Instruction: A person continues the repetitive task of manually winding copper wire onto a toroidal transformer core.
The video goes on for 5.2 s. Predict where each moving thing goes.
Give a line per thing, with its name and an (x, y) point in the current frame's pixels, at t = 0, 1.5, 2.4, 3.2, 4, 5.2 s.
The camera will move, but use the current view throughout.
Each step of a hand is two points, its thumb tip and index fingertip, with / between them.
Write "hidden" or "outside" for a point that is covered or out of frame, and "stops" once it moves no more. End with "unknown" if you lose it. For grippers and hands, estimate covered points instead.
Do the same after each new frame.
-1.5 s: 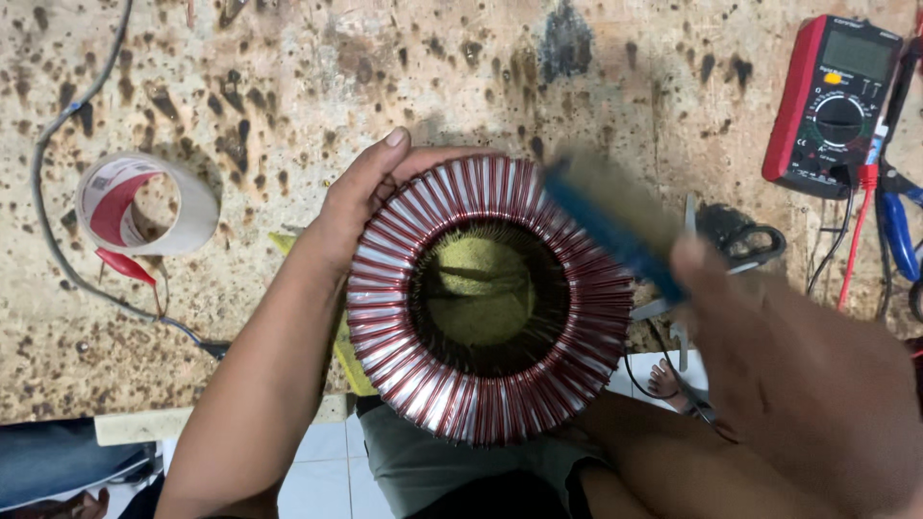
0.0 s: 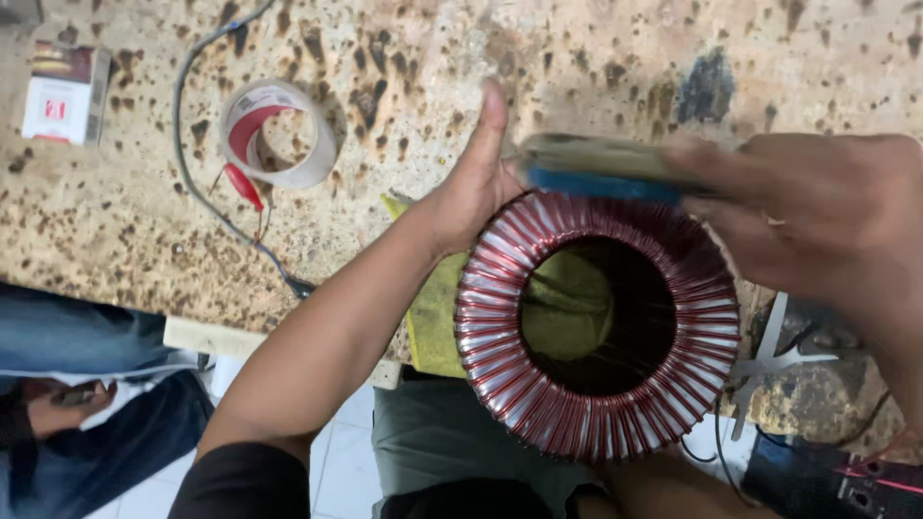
copper-wound toroidal transformer core: (597, 320) (597, 307) (620, 314) (607, 316) (612, 311) (620, 313)
teal-handled combination pliers: (649, 176) (706, 402) (688, 503) (822, 380) (729, 241) (741, 169)
left hand: (489, 86)/(614, 162) (506, 164)/(619, 187) (554, 161)/(658, 189) (545, 131)/(658, 175) (537, 112)/(650, 167) (543, 110)/(658, 167)
right hand: (719, 189)/(691, 126) (752, 475)/(767, 494) (768, 513)/(721, 468) (799, 432)/(881, 331) (793, 302)/(789, 215) (709, 203)/(749, 155)

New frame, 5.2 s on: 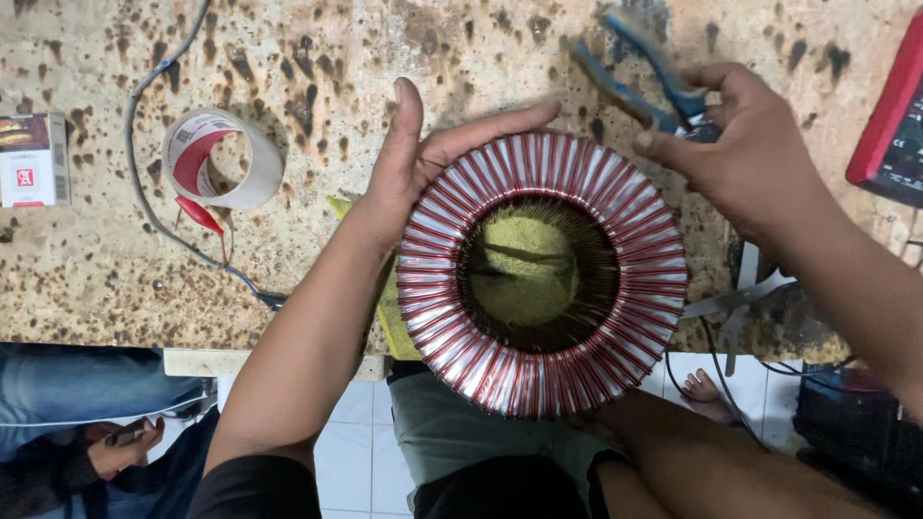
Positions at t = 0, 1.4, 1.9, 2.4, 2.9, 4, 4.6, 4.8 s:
teal-handled combination pliers: (671, 104) (684, 130) stops
left hand: (408, 90)/(554, 121) (397, 103)/(486, 96) (430, 223)/(465, 157) (542, 233)/(585, 93) (535, 184)/(594, 112) (549, 442)/(532, 342) (531, 419)/(535, 328) (539, 424)/(551, 323)
right hand: (641, 146)/(677, 87) (647, 192)/(593, 138) (650, 190)/(599, 136) (643, 182)/(603, 139) (648, 175)/(614, 136) (645, 178)/(605, 138) (660, 188)/(610, 140) (653, 187)/(606, 141)

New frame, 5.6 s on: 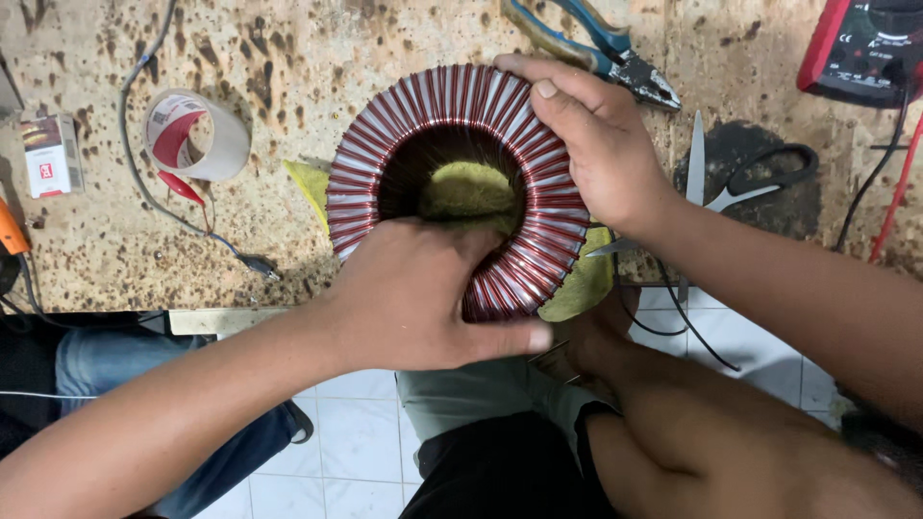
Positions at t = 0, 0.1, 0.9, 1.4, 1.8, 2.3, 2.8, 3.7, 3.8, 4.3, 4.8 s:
left hand: (535, 319)/(505, 236) (516, 262)/(507, 226) (510, 227)/(516, 229) (505, 227)/(508, 225) (511, 220)/(514, 224) (511, 217)/(512, 214) (516, 216)/(515, 223) (272, 237)/(269, 203) (237, 223)/(237, 159) (280, 59)/(403, 49) (378, 47)/(466, 60)
right hand: (535, 89)/(500, 65) (536, 89)/(500, 65) (540, 89)/(503, 61) (540, 89)/(502, 62) (540, 90)/(501, 62) (539, 91)/(499, 61) (540, 92)/(499, 60) (564, 103)/(517, 74) (563, 106)/(516, 69) (562, 106)/(517, 67) (575, 101)/(529, 62)

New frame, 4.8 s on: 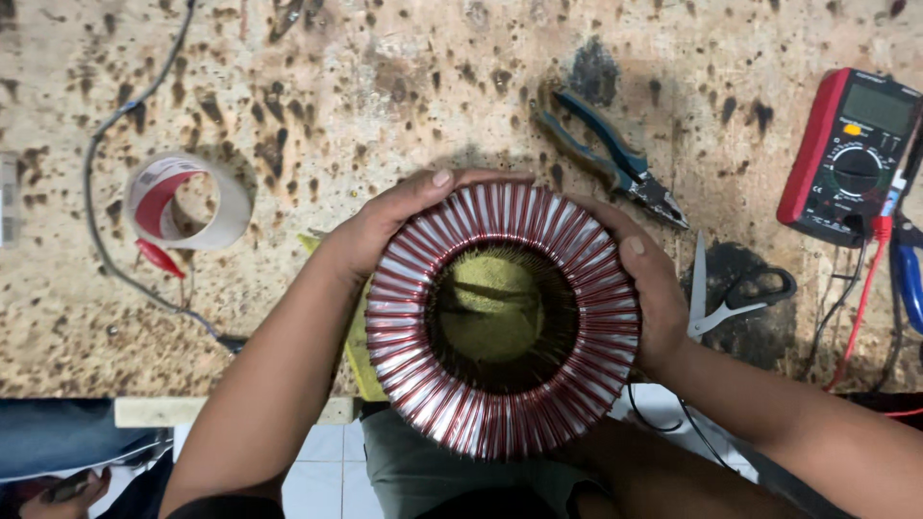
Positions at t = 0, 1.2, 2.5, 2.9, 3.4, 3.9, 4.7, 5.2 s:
copper-wound toroidal transformer core: (503, 319) (505, 317) (507, 317) (508, 317) (505, 316) (497, 314) (474, 326) (519, 358)
left hand: (446, 172)/(520, 185) (458, 181)/(530, 180) (445, 173)/(513, 174) (446, 168)/(509, 171) (451, 173)/(513, 179) (451, 165)/(512, 179) (416, 183)/(443, 165) (530, 228)/(509, 201)
right hand: (628, 242)/(578, 193) (637, 245)/(582, 194) (639, 248)/(592, 210) (643, 247)/(598, 214) (645, 247)/(603, 217) (628, 245)/(585, 216) (577, 444)/(534, 356) (531, 505)/(525, 419)

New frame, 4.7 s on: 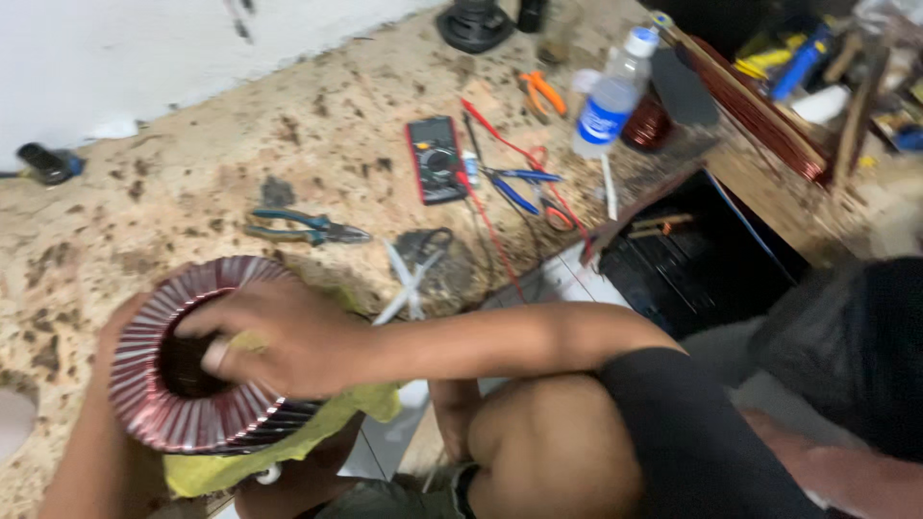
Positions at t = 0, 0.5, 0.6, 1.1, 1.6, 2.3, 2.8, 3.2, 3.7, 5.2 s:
copper-wound toroidal transformer core: (213, 358) (240, 353) (238, 357) (234, 358) stops
left hand: (150, 299)/(177, 283) (205, 274)/(206, 272) (204, 276)/(200, 275) (185, 284)/(182, 272) (184, 283)/(183, 269) (193, 299)/(178, 267) (197, 300)/(179, 266) (197, 300)/(178, 268) (201, 296)/(180, 269) (201, 292)/(167, 257)
right hand: (216, 349)/(192, 326) (248, 424)/(247, 383) (249, 426)/(248, 384) (237, 420)/(230, 389) (237, 419)/(230, 385) (238, 417)/(229, 384) (238, 417)/(234, 382) (239, 417)/(233, 383) (230, 425)/(224, 386) (239, 422)/(234, 381)

